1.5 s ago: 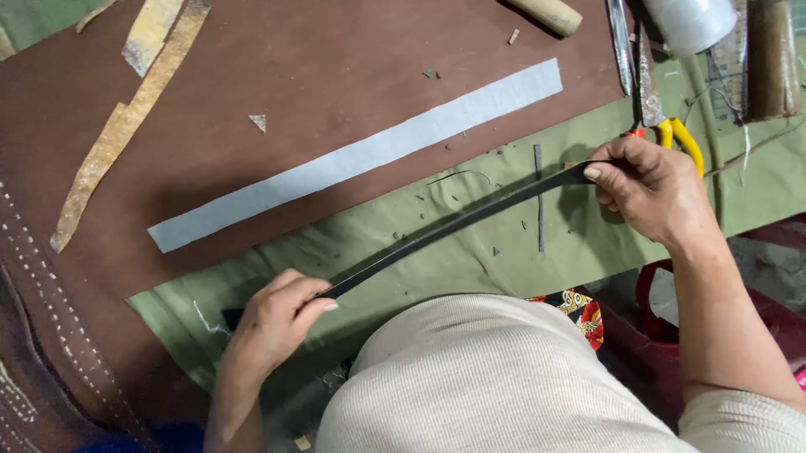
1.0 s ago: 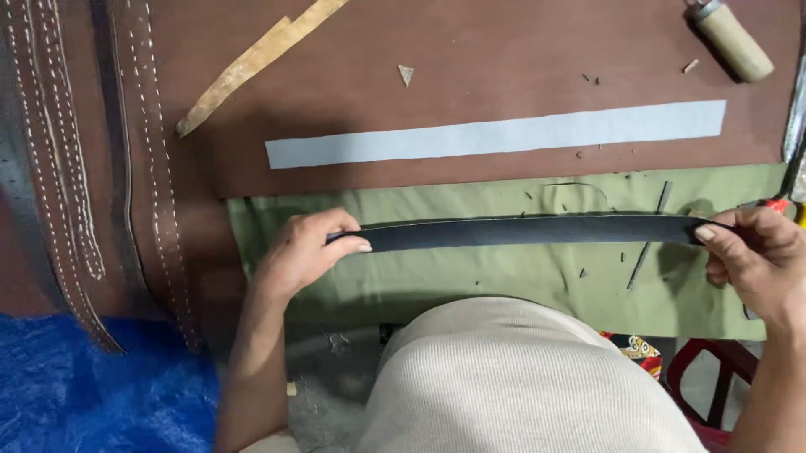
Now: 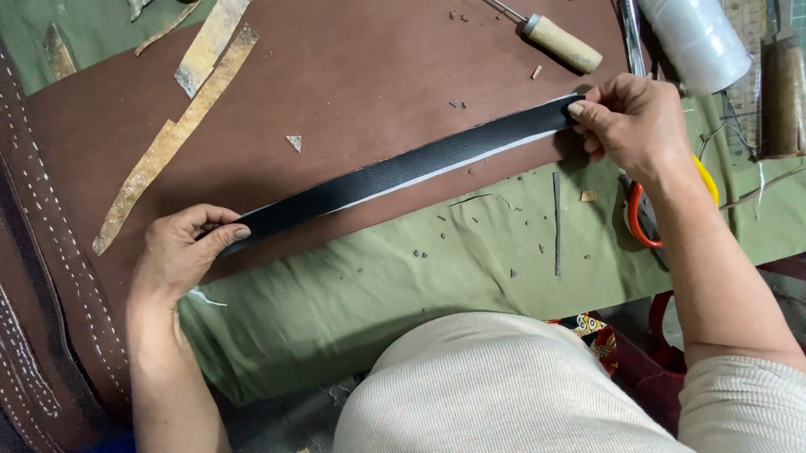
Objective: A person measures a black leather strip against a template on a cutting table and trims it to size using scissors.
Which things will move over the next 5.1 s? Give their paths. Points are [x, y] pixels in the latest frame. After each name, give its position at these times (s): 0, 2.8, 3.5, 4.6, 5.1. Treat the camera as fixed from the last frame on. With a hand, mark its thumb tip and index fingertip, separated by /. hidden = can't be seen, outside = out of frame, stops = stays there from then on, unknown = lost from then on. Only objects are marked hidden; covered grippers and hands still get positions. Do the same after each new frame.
black leather strip: [403, 169] [399, 166] [372, 191] [408, 169] [411, 171]
left hand: [246, 229]/[240, 223] [215, 247]/[185, 236] [175, 245]/[163, 229] [553, 174]/[550, 170] [549, 173]/[550, 171]
right hand: [572, 103]/[582, 114] [585, 99]/[596, 99] [564, 137]/[580, 137] [571, 192]/[584, 172] [570, 193]/[585, 153]

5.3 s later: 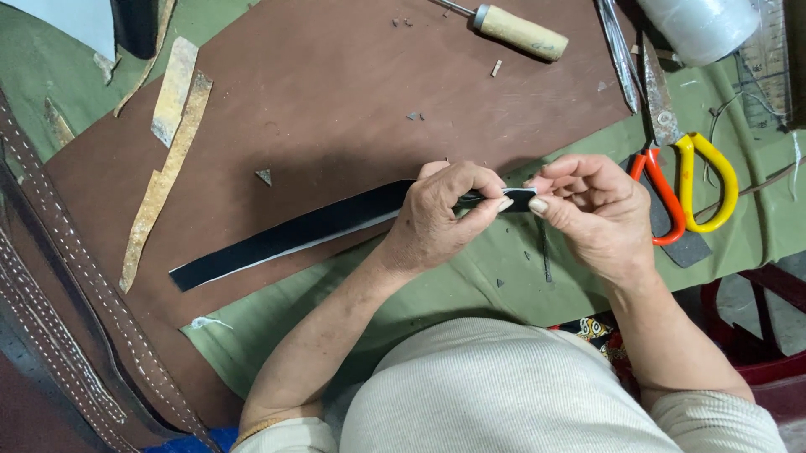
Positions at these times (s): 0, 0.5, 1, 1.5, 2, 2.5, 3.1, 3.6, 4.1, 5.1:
black leather strip: [359, 211] [350, 217] [347, 221] [343, 221] [338, 225] [338, 229] [337, 235] [338, 252] [339, 255] [328, 258]
pale gray template strip: [361, 226] [349, 233] [335, 240] [330, 241] [317, 247] [321, 251] [324, 259] [318, 275] [307, 282] [316, 283]
left hand: [504, 197]/[500, 198] [507, 202]/[503, 182] [463, 203]/[450, 201] [458, 203]/[443, 205] [454, 212]/[439, 208] [454, 212]/[472, 198] [472, 205]/[465, 203] [467, 215]/[473, 207] [481, 212]/[484, 198] [442, 190]/[452, 180]
right hand: [530, 203]/[546, 167] [518, 197]/[519, 184] [536, 195]/[534, 180] [533, 196]/[532, 181] [525, 199]/[520, 185] [509, 185]/[514, 183] [504, 191]/[506, 191] [494, 200]/[496, 195] [491, 199]/[495, 193] [474, 121]/[472, 120]

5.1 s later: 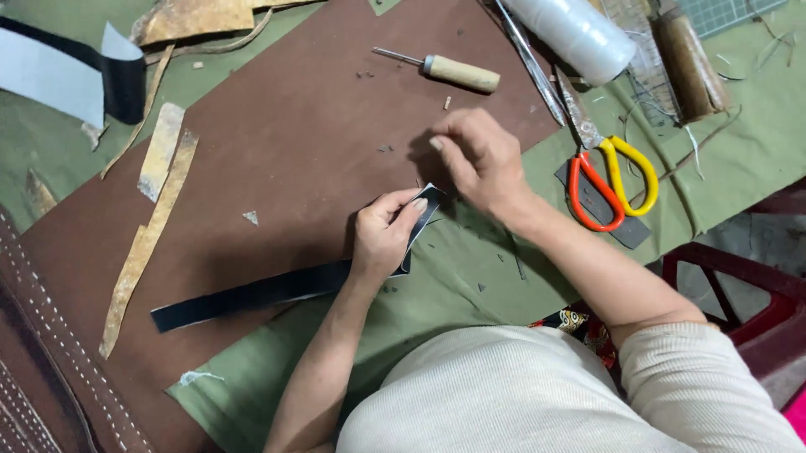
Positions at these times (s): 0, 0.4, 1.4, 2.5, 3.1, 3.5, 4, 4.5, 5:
thin metal rod: [519, 53] [519, 53] [491, 18] [516, 193] [515, 197] [512, 191] [528, 176] [535, 181] [539, 196]
right hand: [437, 137]/[435, 136] [587, 111]/[594, 107] [517, 50]/[514, 39] [471, 200]/[466, 198] [457, 196]/[441, 182] [451, 195]/[431, 183] [469, 194]/[429, 188] [461, 196]/[435, 192] [461, 205]/[440, 195]

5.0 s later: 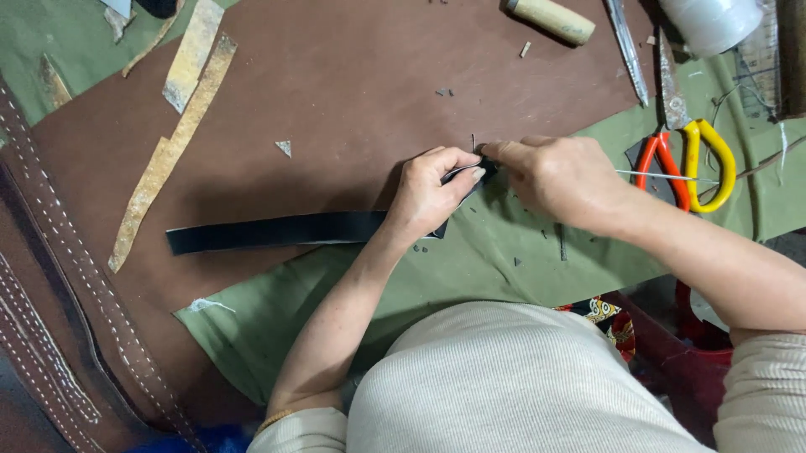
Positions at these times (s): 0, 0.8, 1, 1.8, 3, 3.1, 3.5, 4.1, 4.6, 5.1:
black leather strip: [348, 226] [359, 227] [364, 230] [364, 189] [362, 191] [362, 191] [353, 195] [379, 176] [389, 170] [401, 165]
pale gray template strip: [343, 243] [342, 243] [336, 246] [370, 203] [369, 204] [369, 203] [363, 208] [386, 187] [397, 182] [410, 177]
thin metal rod: [617, 172] [617, 114] [615, 114] [609, 116] [621, 109] [626, 109] [630, 110] hidden hidden hidden
white thread scrap: [205, 305] [205, 305] [205, 305] [205, 305] [205, 305] [205, 305] [205, 305] [159, 288] [193, 299] [227, 310]
left hand: [473, 172]/[482, 161] [485, 169]/[483, 163] [471, 209]/[461, 193] [217, 259]/[202, 253] [335, 224]/[321, 214] [335, 224]/[321, 218] [325, 225]/[318, 224] [156, 304]/[153, 303] [130, 341]/[137, 329] [171, 332]/[169, 345]
right hand: [516, 171]/[494, 156] [513, 145]/[512, 147] [553, 113]/[556, 117] [542, 103]/[541, 115] [556, 105]/[556, 108] [552, 106]/[553, 108] [545, 109]/[553, 103] [545, 103]/[555, 100] [557, 98]/[564, 103] [569, 92]/[575, 105]

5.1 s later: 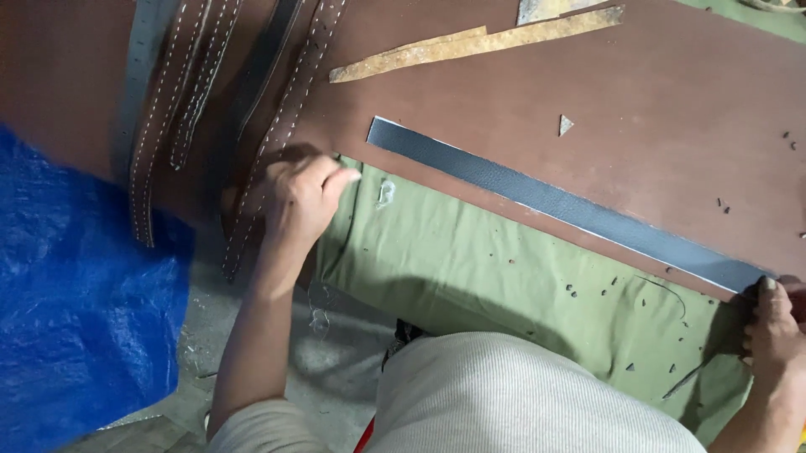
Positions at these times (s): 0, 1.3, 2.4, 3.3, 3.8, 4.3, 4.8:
left hand: [357, 172]/[345, 181] [376, 133]/[381, 126] [384, 139]/[381, 119] [386, 125]/[404, 121] [376, 123]/[401, 114] [379, 124]/[393, 108] [382, 126]/[383, 113]

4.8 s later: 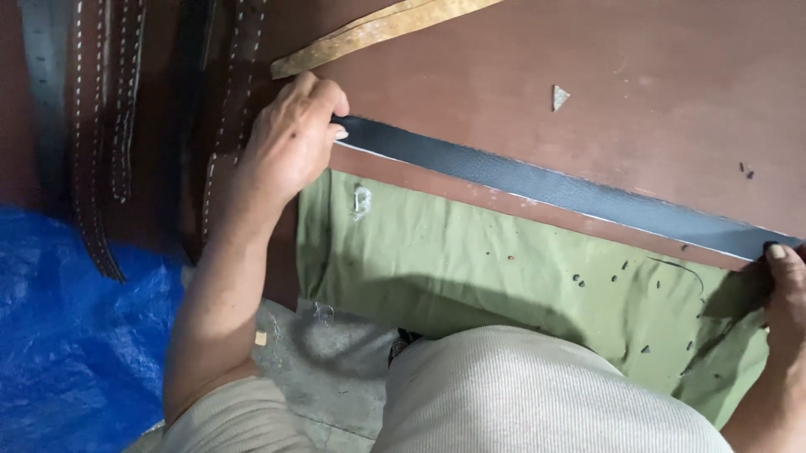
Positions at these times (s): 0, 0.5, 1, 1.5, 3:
black leather strip: [552, 187] [557, 191] [553, 189] [569, 193] [576, 192]
pale gray template strip: [548, 204] [553, 208] [550, 204] [567, 175] [586, 175]
right hand: [777, 249]/[780, 265] [776, 246]/[786, 261] [775, 247]/[774, 240] [805, 263]/outside [801, 250]/outside

